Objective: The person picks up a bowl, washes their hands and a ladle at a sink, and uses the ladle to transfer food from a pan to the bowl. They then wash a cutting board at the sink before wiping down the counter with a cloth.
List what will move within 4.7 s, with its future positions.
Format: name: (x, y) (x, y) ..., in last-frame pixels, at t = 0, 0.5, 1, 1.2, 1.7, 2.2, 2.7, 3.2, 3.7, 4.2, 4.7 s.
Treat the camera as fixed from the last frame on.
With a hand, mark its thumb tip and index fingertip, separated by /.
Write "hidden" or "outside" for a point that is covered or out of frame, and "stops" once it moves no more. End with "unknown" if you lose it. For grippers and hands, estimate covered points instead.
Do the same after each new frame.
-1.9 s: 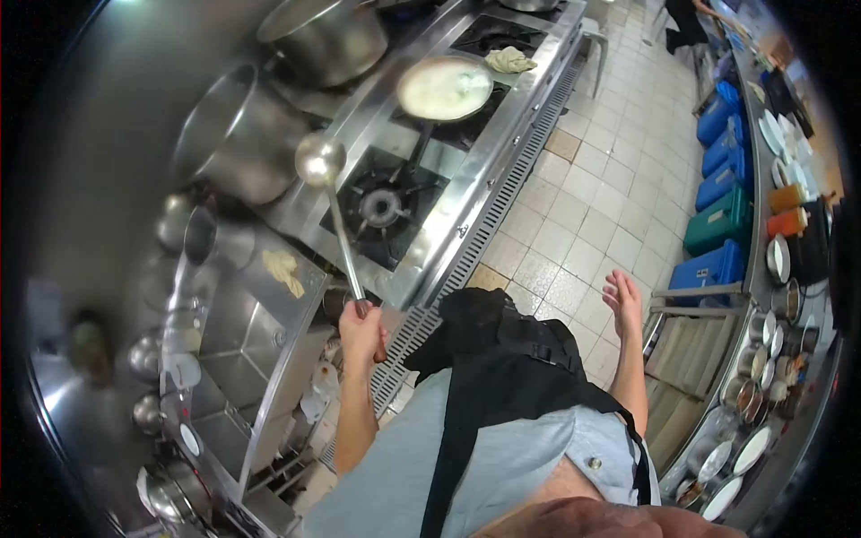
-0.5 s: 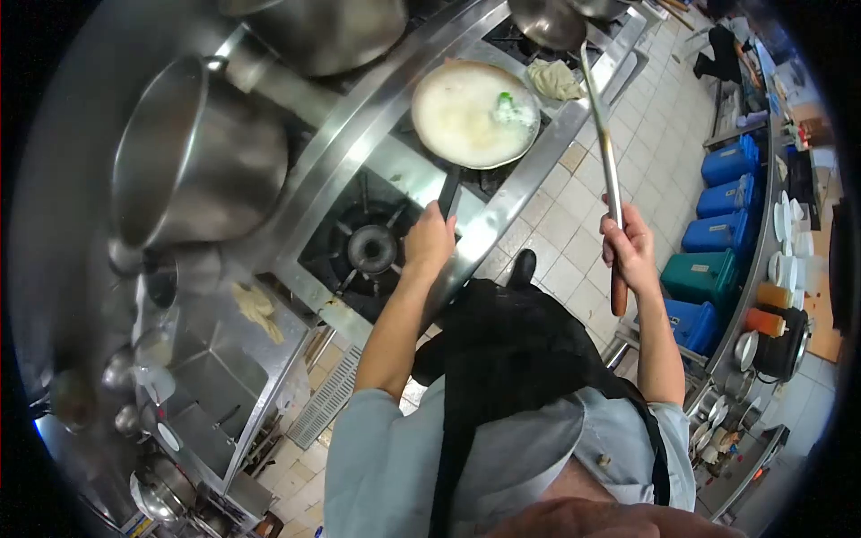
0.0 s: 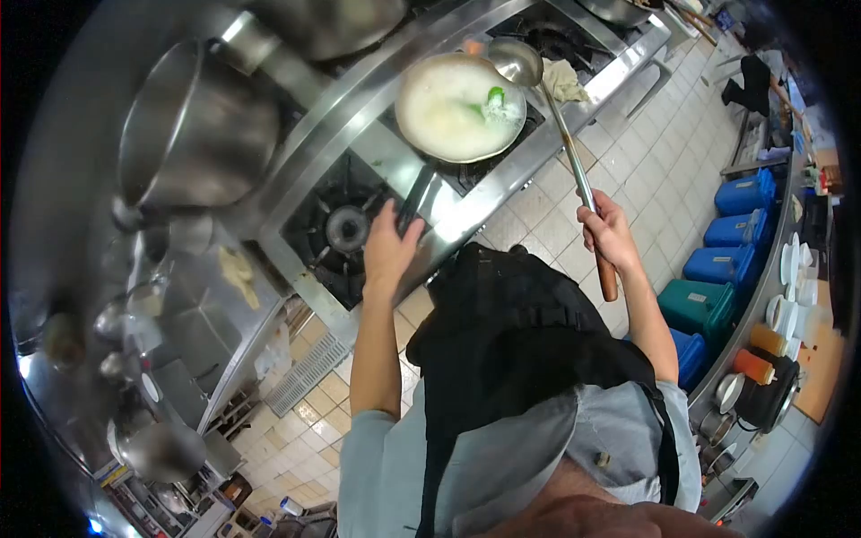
long steel ladle with wooden handle: (568, 145) (546, 159) (513, 162) (515, 162) (537, 145) (516, 153) (502, 166) (523, 166) (552, 160) (543, 163) (551, 168)
left hand: (418, 223)/(388, 202) (411, 326)/(400, 319) (389, 359)/(389, 360) (396, 354)/(394, 353) (393, 353)/(390, 353) (399, 360)/(395, 361) (397, 358)/(394, 358) (395, 354)/(393, 354) (394, 342)/(390, 342) (395, 347)/(392, 346) (398, 353)/(394, 351)
right hand: (581, 210)/(576, 197) (556, 209)/(556, 199) (535, 204)/(530, 199) (539, 206)/(531, 200) (544, 187)/(541, 178) (530, 192)/(525, 186) (529, 193)/(514, 191) (543, 204)/(531, 196) (569, 219)/(563, 203) (558, 214)/(555, 204) (564, 222)/(561, 211)

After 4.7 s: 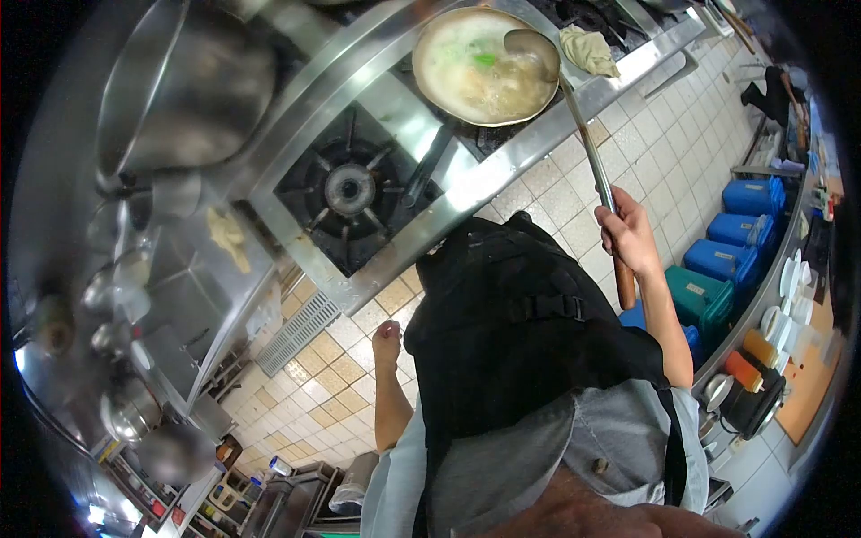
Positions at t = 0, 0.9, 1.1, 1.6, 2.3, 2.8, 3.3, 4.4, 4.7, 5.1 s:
long steel ladle with wooden handle: (589, 148) (580, 129) (582, 135) (551, 142) (555, 156) (561, 143) (546, 114) (550, 129) (553, 125) (535, 150)
right hand: (598, 209)/(594, 195) (583, 177)/(582, 158) (588, 188)/(586, 170) (565, 189)/(554, 176) (579, 211)/(564, 195) (579, 210)/(576, 186) (562, 170)/(563, 147) (569, 189)/(565, 174) (568, 188)/(566, 168) (564, 219)/(559, 191)

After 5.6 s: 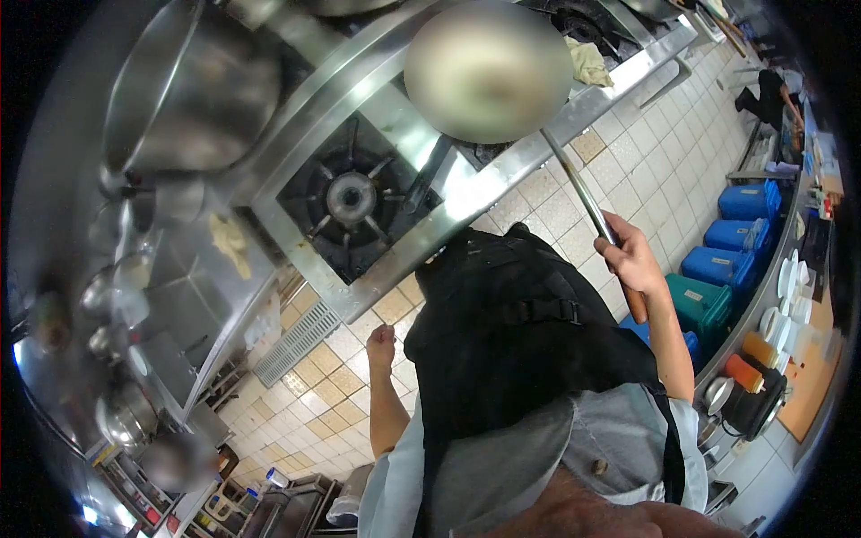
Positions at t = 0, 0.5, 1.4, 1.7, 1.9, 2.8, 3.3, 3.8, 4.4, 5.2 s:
long steel ladle with wooden handle: (570, 172) (559, 133) (565, 162) (560, 146) (545, 142) (533, 154) (538, 161) (536, 164) (568, 173) (538, 238)
bunch of pale meat chunks: hidden hidden hidden hidden hidden (452, 100) (464, 103) (468, 105) (496, 113) (437, 158)
left hand: (391, 327)/(388, 327) (393, 338)/(389, 338) (396, 334)/(393, 333) (390, 333)/(388, 333) (392, 337)/(390, 336) (395, 337)/(391, 336) (397, 334)/(393, 333) (393, 331)/(391, 332) (427, 354)/(422, 354) (451, 414)/(448, 412)
right hand: (597, 243)/(593, 217) (563, 172)/(559, 159) (581, 230)/(581, 205) (568, 209)/(569, 190) (561, 202)/(556, 187) (559, 214)/(547, 197) (572, 225)/(556, 208) (574, 236)/(556, 220) (608, 245)/(590, 224) (586, 302)/(560, 276)

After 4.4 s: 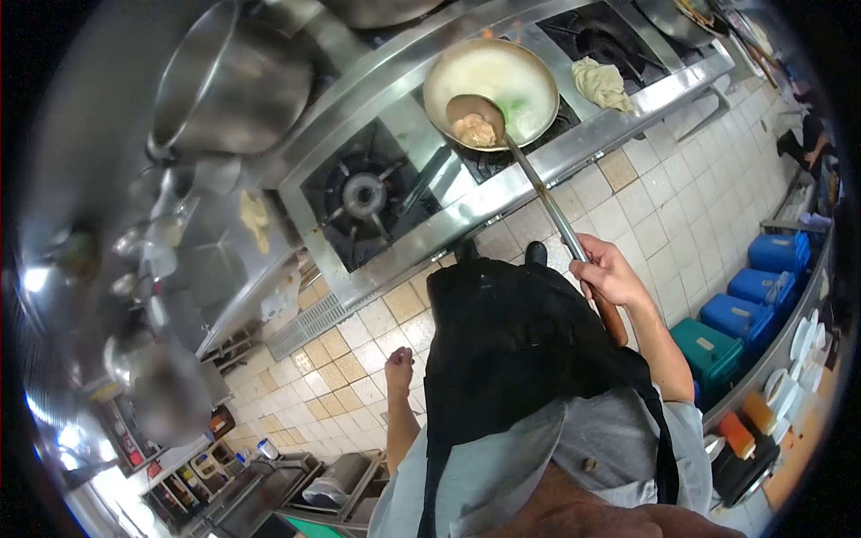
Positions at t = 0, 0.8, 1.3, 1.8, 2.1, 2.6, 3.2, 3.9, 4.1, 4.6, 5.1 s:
long steel ladle with wooden handle: (542, 191) (475, 246) (275, 361) (230, 340) (208, 305) (184, 287) (176, 265) (166, 272) (169, 275) stops
bunch of pale meat chunks: (474, 129) (398, 167) (240, 313) (209, 312) (194, 285) (175, 271) (161, 246) (179, 236) stops
chrome faucet handle: hidden hidden hidden hidden (178, 210) (178, 210) (187, 194) (177, 210) stops
left hand: (410, 349)/(407, 349) (429, 413)/(428, 412) (358, 431)/(362, 428) (254, 383)/(258, 376) (195, 330)/(200, 324) (183, 272)/(190, 269) (182, 197)/(186, 195) (185, 237)/(184, 227) (184, 239)/(182, 229) (192, 235)/(190, 227) (192, 241)/(190, 233)
right hand: (574, 267)/(561, 244) (518, 316)/(502, 288) (300, 385)/(296, 374) (247, 357)/(247, 350) (220, 320)/(225, 315) (186, 304)/(194, 300) (170, 289)/(182, 283) (164, 292)/(173, 287) (168, 294)/(175, 289) stops

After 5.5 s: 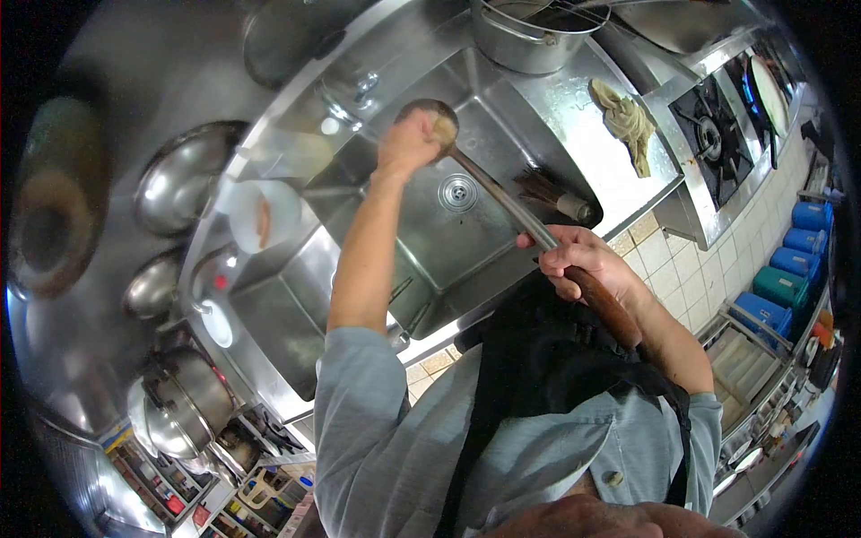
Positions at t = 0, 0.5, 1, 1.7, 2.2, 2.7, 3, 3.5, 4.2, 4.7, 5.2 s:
long steel ladle with wooden handle: (511, 204) (515, 204) (517, 203) (517, 202) (520, 200) (517, 201) (518, 201) (518, 197) (514, 198) (518, 181) (524, 174)
bunch of pale meat chunks: (441, 130) (446, 126) (443, 119) (435, 127) (443, 122) (442, 107) (444, 114) (437, 119) (436, 132) (438, 115) (451, 117)
left hand: (435, 145)/(424, 130) (443, 131)/(437, 126) (433, 124)/(430, 118) (425, 120)/(423, 115) (442, 133)/(428, 125) (454, 119)/(430, 105) (449, 120)/(431, 110) (438, 112)/(432, 115) (422, 117)/(421, 115) (370, 76)/(381, 72) (421, 149)/(421, 154)
right hand: (552, 258)/(526, 247) (554, 259)/(529, 246) (556, 258)/(528, 244) (556, 254)/(528, 243) (557, 252)/(530, 241) (556, 259)/(529, 243) (557, 259)/(529, 243) (561, 254)/(530, 240) (557, 252)/(529, 239) (566, 246)/(540, 230) (575, 239)/(552, 227)

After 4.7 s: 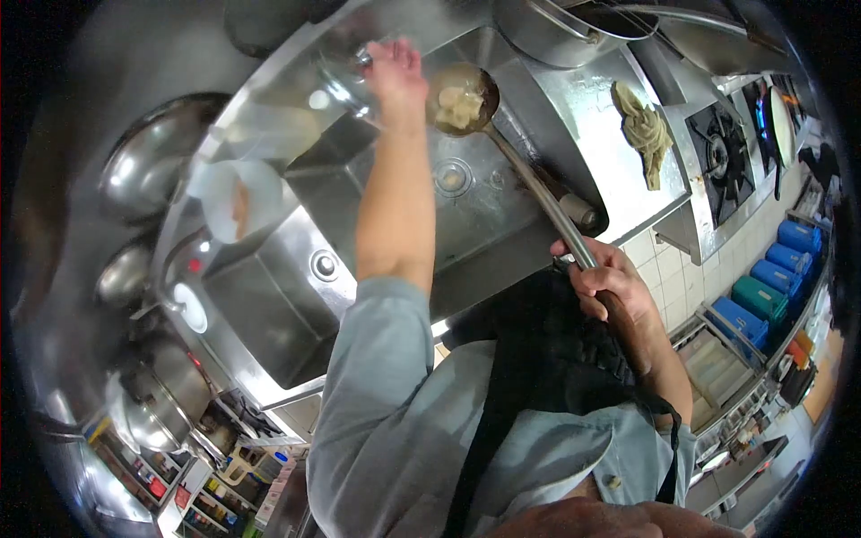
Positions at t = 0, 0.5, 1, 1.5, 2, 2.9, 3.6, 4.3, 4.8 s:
long steel ladle with wooden handle: (543, 196) (544, 183) (542, 168) (543, 169) (550, 173) (554, 208) (563, 212) (719, 303) (807, 269)
bunch of pale meat chunks: (459, 106) (466, 106) (468, 95) (468, 95) (473, 95) (461, 102) (461, 118) (721, 185) (824, 219)
single pale meat chunk: (452, 178) (452, 178) (443, 168) (432, 155) (418, 141) hidden hidden hidden hidden
left hand: (371, 46)/(383, 43) (418, 131)/(417, 136) (459, 177)/(451, 174) (459, 186)/(456, 177) (429, 146)/(423, 140) (474, 114)/(448, 87) (455, 116)/(440, 83) (441, 154)/(438, 149) (514, 214)/(504, 200)
right hand: (590, 280)/(559, 252) (596, 269)/(567, 245) (594, 249)/(569, 232) (596, 249)/(570, 233) (601, 256)/(575, 235) (595, 307)/(577, 268) (613, 295)/(584, 267) (715, 376)/(703, 350) (800, 290)/(797, 272)

